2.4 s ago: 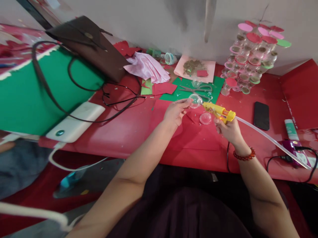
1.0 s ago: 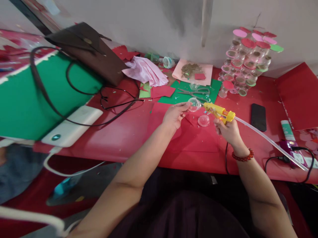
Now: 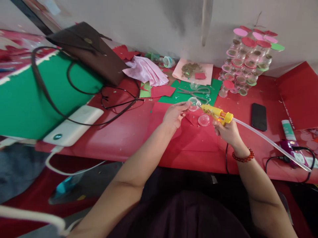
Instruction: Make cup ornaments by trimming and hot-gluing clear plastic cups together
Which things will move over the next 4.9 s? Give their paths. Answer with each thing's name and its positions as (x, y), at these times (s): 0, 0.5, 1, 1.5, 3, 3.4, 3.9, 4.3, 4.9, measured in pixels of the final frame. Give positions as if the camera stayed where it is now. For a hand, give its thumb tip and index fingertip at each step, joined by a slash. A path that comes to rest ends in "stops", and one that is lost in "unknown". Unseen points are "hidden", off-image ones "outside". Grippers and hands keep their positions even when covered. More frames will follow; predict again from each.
clear plastic cup: (194, 104) (194, 104) (194, 104) (192, 103) (210, 115) (224, 107) (212, 116) stops
yellow hot glue gun: (217, 114) (221, 111) (220, 111) (219, 112) (225, 114) stops
left hand: (193, 101)/(189, 103) (193, 101)/(189, 103) (193, 101)/(189, 103) (191, 100)/(187, 102) (203, 116)/(206, 116) (209, 127)/(204, 119) (208, 122)/(206, 112) stops
right hand: (210, 120)/(216, 127) (213, 116)/(217, 125) (213, 117)/(217, 125) (212, 117)/(217, 125) (206, 121)/(206, 113) (221, 110)/(220, 109) (210, 123)/(212, 124) (209, 123)/(211, 124) (210, 122)/(213, 123)

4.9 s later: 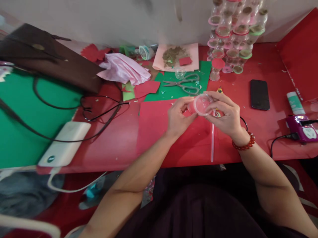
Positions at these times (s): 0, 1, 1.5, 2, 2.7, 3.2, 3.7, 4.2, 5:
clear plastic cup: (194, 107) (195, 108) (196, 114) (195, 115) (194, 112) stops
clear plastic cup: (203, 104) (204, 103) (198, 106) (196, 105) stops
left hand: (201, 113)/(194, 102) (203, 114)/(195, 105) (198, 118)/(193, 109) (195, 111)/(194, 96) (195, 111)/(197, 106) (196, 107)/(197, 104) stops
right hand: (201, 113)/(205, 113) (200, 112)/(204, 110) (205, 104)/(201, 103) (200, 111)/(197, 108) (199, 112)/(196, 110) (198, 113)/(196, 110) stops

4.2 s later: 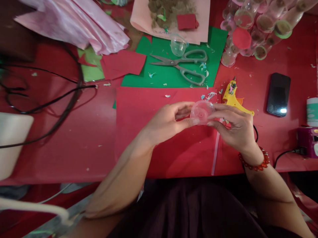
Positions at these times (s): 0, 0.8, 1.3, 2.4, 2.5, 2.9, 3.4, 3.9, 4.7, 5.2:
clear plastic cup: (201, 115) (202, 115) (202, 116) (203, 118) (203, 118) (202, 118) (184, 92) (186, 93) (173, 87) (184, 91)
clear plastic cup: (203, 112) (203, 111) (204, 112) (206, 113) (207, 112) (205, 110) (177, 65) (183, 72) (161, 63) (190, 76)
yellow hot glue gun: (233, 98) (233, 98) (233, 98) (233, 98) (233, 98) (233, 98) (233, 98) (233, 98) (231, 98) (274, 82)
left hand: (208, 120)/(203, 106) (206, 119)/(202, 106) (206, 112)/(204, 96) (212, 133)/(205, 88) (209, 138)/(204, 93) (206, 128)/(202, 110) (178, 93)/(189, 91) (194, 102)/(186, 86) (181, 89)/(167, 76) (192, 97)/(179, 80)
right hand: (208, 120)/(205, 120) (209, 121)/(205, 120) (203, 125)/(202, 109) (201, 128)/(205, 101) (203, 130)/(210, 97) (233, 99)/(227, 95) (235, 101)/(227, 100) (246, 99)/(240, 97) (232, 109)/(238, 96) (252, 94)/(243, 90)

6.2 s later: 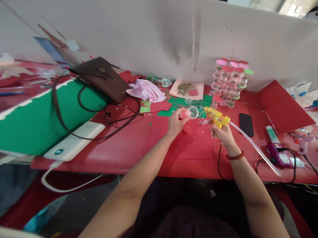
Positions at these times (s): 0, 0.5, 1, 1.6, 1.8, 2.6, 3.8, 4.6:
yellow hot glue gun: (217, 118) (214, 120) (213, 120) (210, 121) (209, 122) (210, 121) (213, 120) (214, 120)
left hand: (189, 118)/(186, 110) (190, 120)/(188, 112) stops
right hand: (210, 122)/(209, 123) (207, 123)/(208, 126) (205, 124)/(208, 127) (202, 126)/(205, 125) (202, 126)/(203, 124) (202, 125)/(205, 124) (204, 123)/(204, 119) (204, 121)/(206, 121)

